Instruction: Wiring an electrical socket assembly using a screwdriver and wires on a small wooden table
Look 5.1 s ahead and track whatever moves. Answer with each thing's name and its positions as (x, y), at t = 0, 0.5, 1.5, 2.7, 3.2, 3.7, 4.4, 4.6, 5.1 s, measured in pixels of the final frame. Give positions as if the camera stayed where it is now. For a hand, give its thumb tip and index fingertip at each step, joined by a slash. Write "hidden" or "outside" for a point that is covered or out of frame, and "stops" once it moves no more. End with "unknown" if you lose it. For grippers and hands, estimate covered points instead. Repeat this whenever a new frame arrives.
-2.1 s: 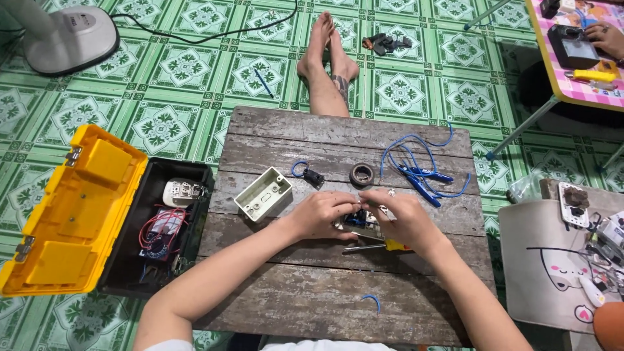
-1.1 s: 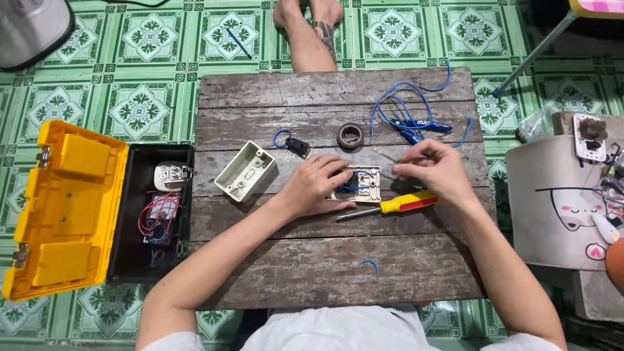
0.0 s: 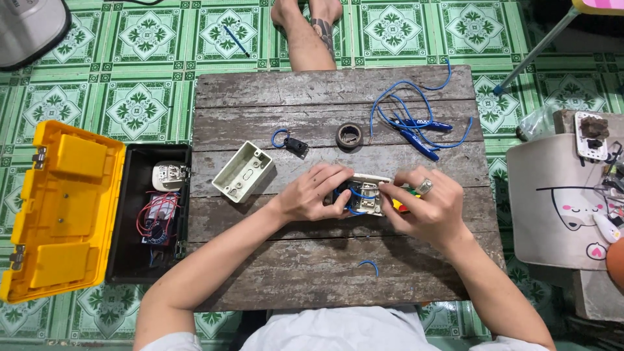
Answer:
right hand: (383, 189)/(387, 190) (382, 189)/(385, 188) (381, 184)/(377, 183) (374, 196)/(369, 187) stops

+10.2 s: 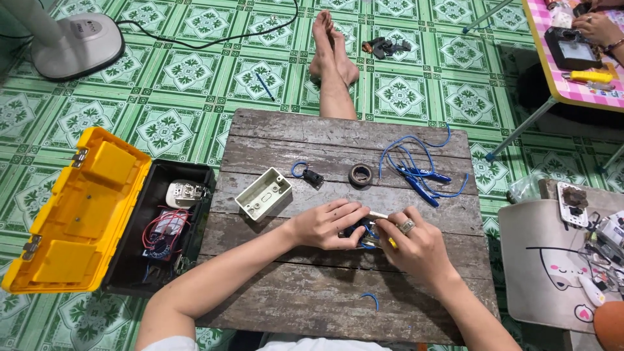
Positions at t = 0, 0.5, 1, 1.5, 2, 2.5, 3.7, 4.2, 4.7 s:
small green-handled screwdriver: hidden hidden hidden (412, 235) (413, 233) (410, 217) (403, 218) (401, 215) (408, 215)
left hand: (363, 226)/(363, 226) (362, 226)/(362, 224) (360, 239)/(357, 214) (357, 241)/(358, 217) (361, 241)/(361, 217) (362, 240)/(362, 218) (359, 238)/(356, 218) (360, 236)/(357, 216) (363, 232)/(361, 209)
right hand: (381, 222)/(382, 223) (386, 225)/(380, 222) (399, 224)/(393, 223) (399, 229)/(408, 226) (398, 229)/(410, 215) (401, 220)/(405, 205) (395, 218)/(393, 214) (394, 215)/(392, 214) (401, 213)/(399, 211)

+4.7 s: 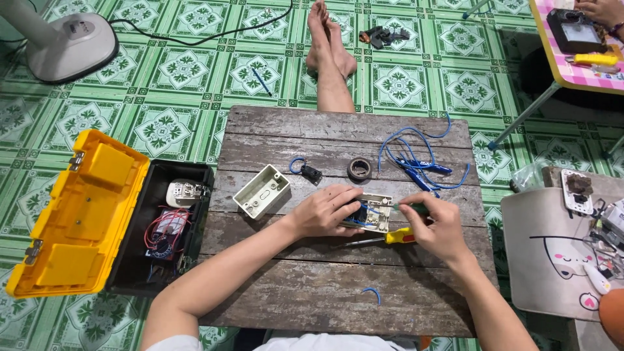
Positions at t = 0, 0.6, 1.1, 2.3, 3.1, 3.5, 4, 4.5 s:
small green-handled screwdriver: (408, 208) (397, 205) stops
left hand: (363, 226)/(359, 203) (361, 210)/(357, 196) (355, 201)/(355, 197) stops

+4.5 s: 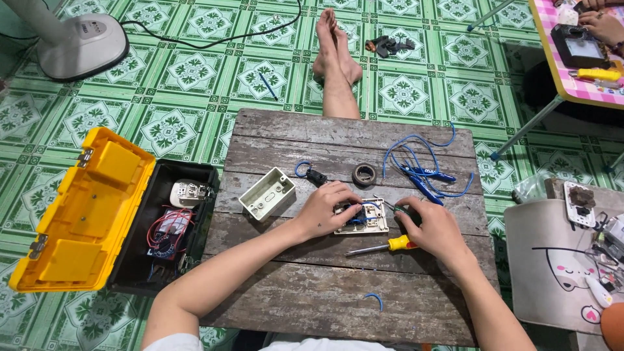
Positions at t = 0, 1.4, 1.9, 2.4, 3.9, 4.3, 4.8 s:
small green-handled screwdriver: (398, 208) (399, 217) (400, 225) (400, 231) hidden hidden hidden
left hand: (360, 207)/(360, 203) (362, 234)/(361, 207) (365, 232)/(362, 214) (361, 227)/(358, 219) (361, 233)/(360, 222) stops
right hand: (404, 219)/(400, 205) (393, 218)/(391, 212) (391, 224)/(388, 220) stops

